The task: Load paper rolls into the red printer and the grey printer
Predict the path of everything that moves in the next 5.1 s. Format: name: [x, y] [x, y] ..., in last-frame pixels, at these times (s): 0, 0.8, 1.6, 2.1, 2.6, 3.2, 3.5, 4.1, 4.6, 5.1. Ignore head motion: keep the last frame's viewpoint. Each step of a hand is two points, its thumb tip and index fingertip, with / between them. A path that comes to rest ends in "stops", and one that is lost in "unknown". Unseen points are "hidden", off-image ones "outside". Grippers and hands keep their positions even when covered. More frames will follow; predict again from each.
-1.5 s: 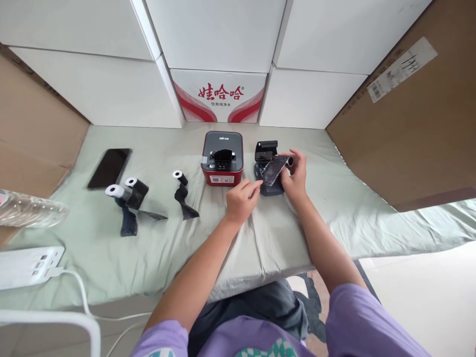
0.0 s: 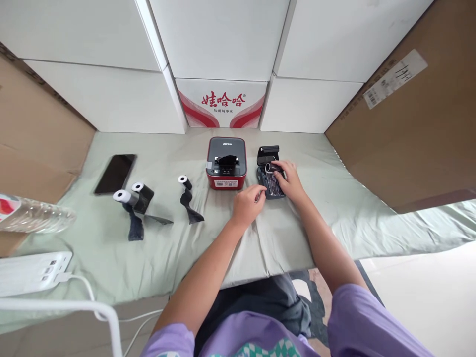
grey portable printer: [271, 178] [271, 178] [270, 179] [269, 179] [270, 184] [269, 189] stops
thin black paper roll: [273, 170] [273, 181] hidden hidden hidden hidden hidden hidden hidden hidden
black paper roll with narrow tail: hidden hidden hidden hidden hidden hidden [226, 164] [220, 158] [213, 151] [141, 176]
left hand: [261, 193]/[266, 191] [261, 194]/[266, 193] [261, 193]/[266, 192] [258, 192]/[262, 191] [253, 187]/[256, 183] [207, 161]/[200, 162] [206, 161]/[197, 160] [201, 167]/[204, 168] unknown
right hand: [275, 171]/[270, 163] [278, 167]/[268, 171] [275, 184]/[268, 178] [268, 184]/[266, 178] [265, 193]/[271, 171] [260, 204]/[258, 189] [255, 194]/[250, 187] [231, 159]/[226, 156] [219, 157]/[207, 152] [140, 182]/[141, 179]

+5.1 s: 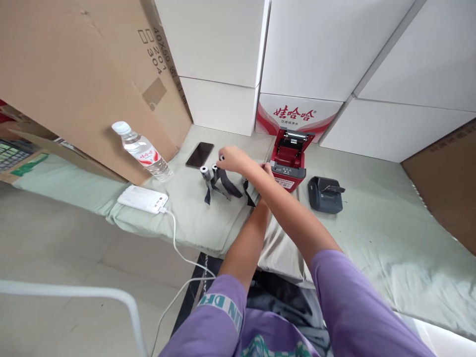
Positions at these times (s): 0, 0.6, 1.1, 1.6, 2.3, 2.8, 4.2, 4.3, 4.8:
black paper roll with narrow tail: [222, 160] hidden hidden [227, 172] stops
black paper roll with wide tail: [216, 173] [213, 173] [235, 146] [289, 144] [290, 158] [288, 159] hidden hidden hidden
right hand: [221, 163]/[220, 162] [221, 171]/[210, 168] [240, 153]/[237, 141] [289, 148]/[292, 141] [292, 162]/[289, 157] [295, 154]/[286, 153] [306, 151]/[303, 145] [300, 159]/[299, 149] [296, 162]/[297, 146]

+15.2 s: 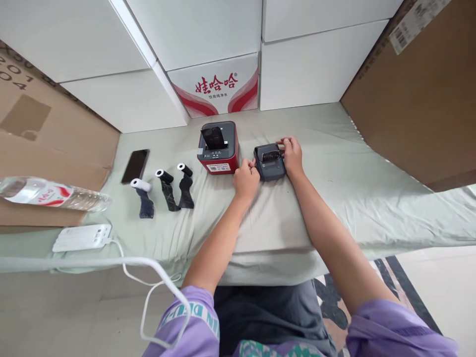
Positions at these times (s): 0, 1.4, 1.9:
right hand: [284, 135]/[280, 142] [296, 131]/[285, 135] [285, 134]/[275, 130]

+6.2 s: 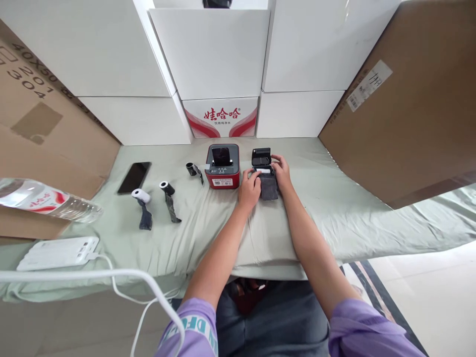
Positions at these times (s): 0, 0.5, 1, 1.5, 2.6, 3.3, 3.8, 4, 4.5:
left hand: [257, 178]/[263, 172] [262, 176]/[264, 165] [266, 178]/[262, 166] [263, 175]/[261, 162] [258, 169]/[256, 165] [254, 171]/[256, 176] [251, 173]/[251, 172] stops
right hand: [272, 164]/[271, 157] [271, 162]/[271, 155] [272, 162]/[271, 155] [270, 162]/[269, 156] [268, 162]/[267, 159] [266, 163]/[265, 162] [267, 166]/[264, 163] [271, 168]/[268, 162] [269, 173]/[267, 163]

